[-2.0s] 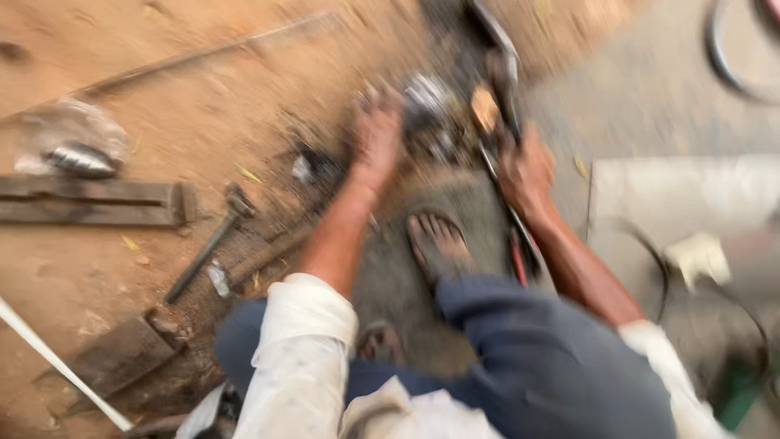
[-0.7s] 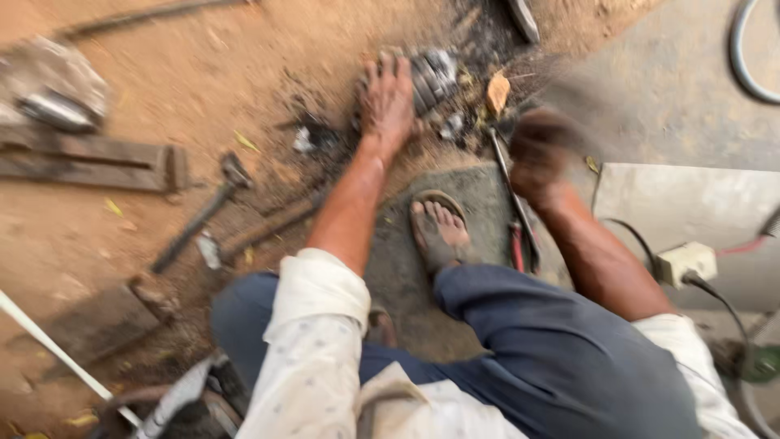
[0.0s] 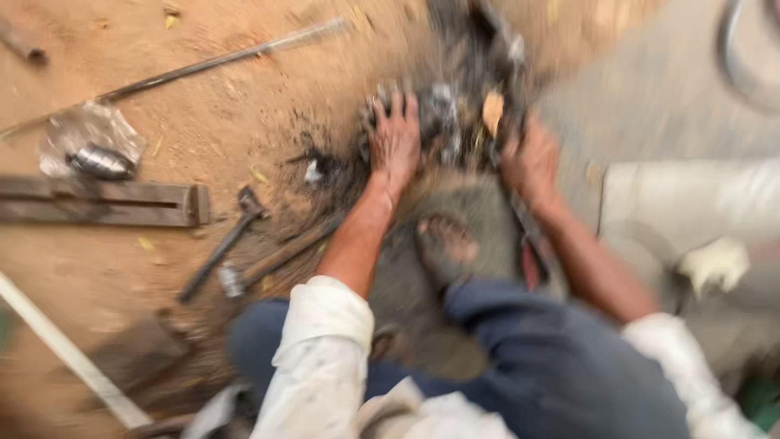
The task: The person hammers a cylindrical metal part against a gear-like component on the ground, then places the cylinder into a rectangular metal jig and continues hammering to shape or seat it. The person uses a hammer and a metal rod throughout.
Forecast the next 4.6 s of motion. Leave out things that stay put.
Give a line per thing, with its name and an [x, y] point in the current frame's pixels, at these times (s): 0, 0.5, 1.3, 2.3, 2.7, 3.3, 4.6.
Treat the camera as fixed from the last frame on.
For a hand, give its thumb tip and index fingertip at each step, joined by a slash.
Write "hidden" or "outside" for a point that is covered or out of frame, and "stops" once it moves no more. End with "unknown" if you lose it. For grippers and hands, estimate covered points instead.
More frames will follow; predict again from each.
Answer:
ribbed metal cylinder: [427, 115] [421, 117] [430, 101] [434, 113] [444, 104] [430, 104] [426, 113]
large heavy hammer: [513, 95] [704, 157] [540, 90] [714, 143] [533, 97] [537, 120] [549, 160]
left hand: [410, 137]/[405, 92] [415, 160]/[394, 105] [419, 139]/[403, 79] [417, 153]/[408, 96] [426, 145]/[417, 88] [415, 146]/[410, 89] [409, 145]/[403, 92]
right hand: [509, 123]/[516, 123] [642, 180]/[632, 161] [535, 113]/[539, 110] [634, 161]/[614, 161] [530, 126]/[532, 127] [526, 142]/[527, 148] [526, 144]/[512, 147]

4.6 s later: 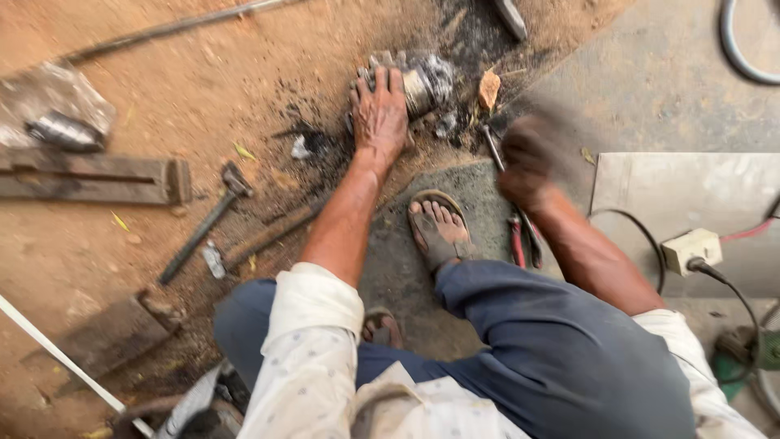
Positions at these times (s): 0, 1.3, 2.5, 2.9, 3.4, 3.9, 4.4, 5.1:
ribbed metal cylinder: [419, 89] [430, 86] [431, 81] [437, 79] [427, 88] [429, 87] [430, 90] [436, 86]
large heavy hammer: [546, 140] [676, 139] [551, 54] [506, 97] [669, 117] [593, 46] [552, 80] [510, 101]
left hand: [401, 123]/[395, 65] [411, 135]/[404, 74] [399, 114]/[401, 59] [399, 114]/[407, 64] [394, 119]/[394, 66] [397, 114]/[402, 68] [401, 130]/[400, 70] [386, 106]/[396, 73]
right hand: [523, 123]/[508, 127] [538, 127]/[540, 130] [550, 77]/[543, 78] [523, 111]/[518, 93] [649, 145]/[617, 139] [578, 73]/[562, 85] [546, 97]/[537, 123] [504, 114]/[509, 111]

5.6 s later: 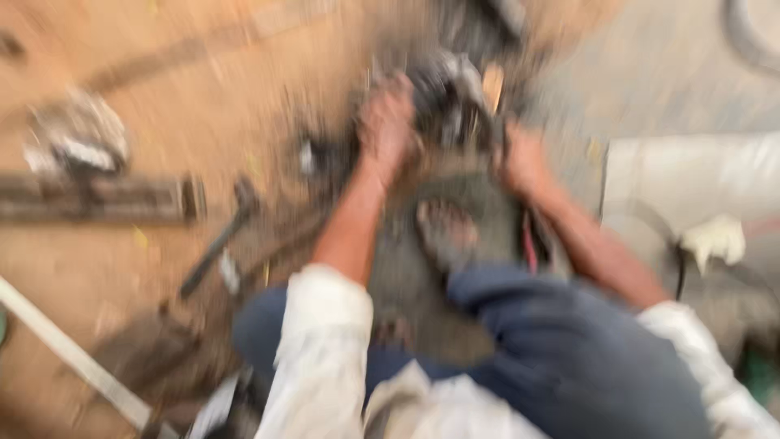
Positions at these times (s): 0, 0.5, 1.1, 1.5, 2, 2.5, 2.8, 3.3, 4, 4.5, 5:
ribbed metal cylinder: [429, 93] [425, 99] [433, 89] [429, 82] [426, 97] [430, 96] [426, 92] [425, 94] [419, 88] [424, 98] [408, 101]
large heavy hammer: [485, 112] [610, 92] [618, 56] [529, 80] [685, 195] [656, 66] [525, 88] [633, 150] [488, 108] [564, 101] [572, 74]
left hand: [415, 125]/[405, 68] [412, 122]/[395, 91] [410, 129]/[397, 76] [412, 129]/[393, 64] [409, 141]/[395, 88] [414, 142]/[396, 84] [417, 142]/[397, 80] [408, 145]/[392, 87] [400, 141]/[387, 70] [395, 138]/[388, 81] [406, 139]/[388, 74]
right hand: [503, 133]/[507, 125] [583, 130]/[578, 123] [563, 97]/[549, 111] [515, 97]/[518, 101] [562, 164]/[543, 148] [598, 113]/[583, 118] [526, 109]/[520, 129] [556, 156]/[544, 153] [491, 116]/[502, 132] [560, 135]/[541, 146] [555, 83]/[552, 123]

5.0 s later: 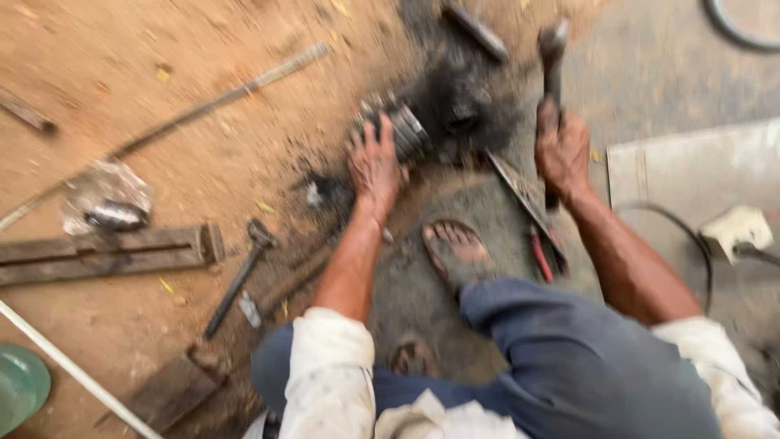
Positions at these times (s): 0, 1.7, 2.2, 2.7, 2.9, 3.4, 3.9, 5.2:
ribbed metal cylinder: [402, 132] outside outside outside outside outside outside outside
large heavy hammer: [552, 88] [539, 132] stops
left hand: [405, 166]/[379, 110] outside outside outside outside outside outside outside

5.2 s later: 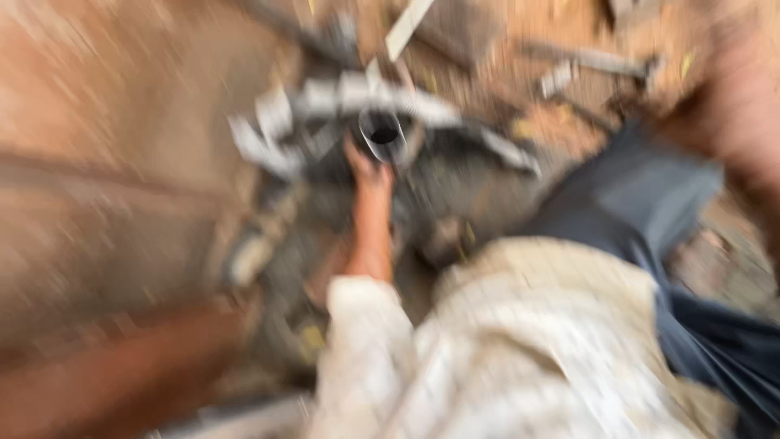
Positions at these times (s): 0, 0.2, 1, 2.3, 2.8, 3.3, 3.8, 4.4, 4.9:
ribbed metal cylinder: [380, 134] [387, 128] outside [652, 2] [756, 107] [740, 128] [747, 130] [741, 127] [751, 120]
small ball-peen hammer: [591, 59] [591, 59] [591, 59] [718, 87] outside [773, 212] [735, 191] outside outside
left hand: [348, 118]/[372, 98] [348, 115]/[367, 97] outside outside outside/[750, 61] [755, 76]/[738, 99] [755, 77]/[734, 93] [738, 76]/[738, 95] [750, 72]/[760, 91]

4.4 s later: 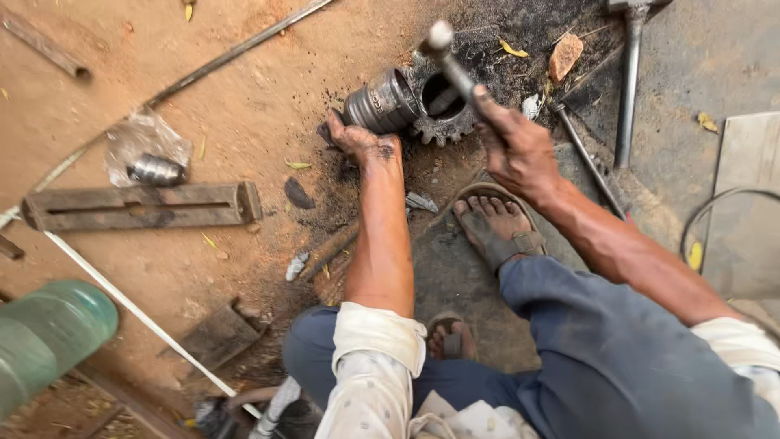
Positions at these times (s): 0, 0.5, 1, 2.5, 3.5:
ribbed metal cylinder: [383, 105] [376, 104] [373, 101] [338, 109] [480, 140]
small ball-peen hammer: [461, 79] [454, 91] [436, 111] [562, 149] hidden
left hand: [328, 117]/[350, 97] [326, 114]/[350, 88] [317, 97]/[341, 69] [276, 109]/[309, 86] [424, 110]/[441, 90]
right hand: [483, 132]/[471, 104] [471, 142]/[463, 100] [479, 151]/[447, 113] [565, 188]/[583, 180] [461, 193]/[449, 115]

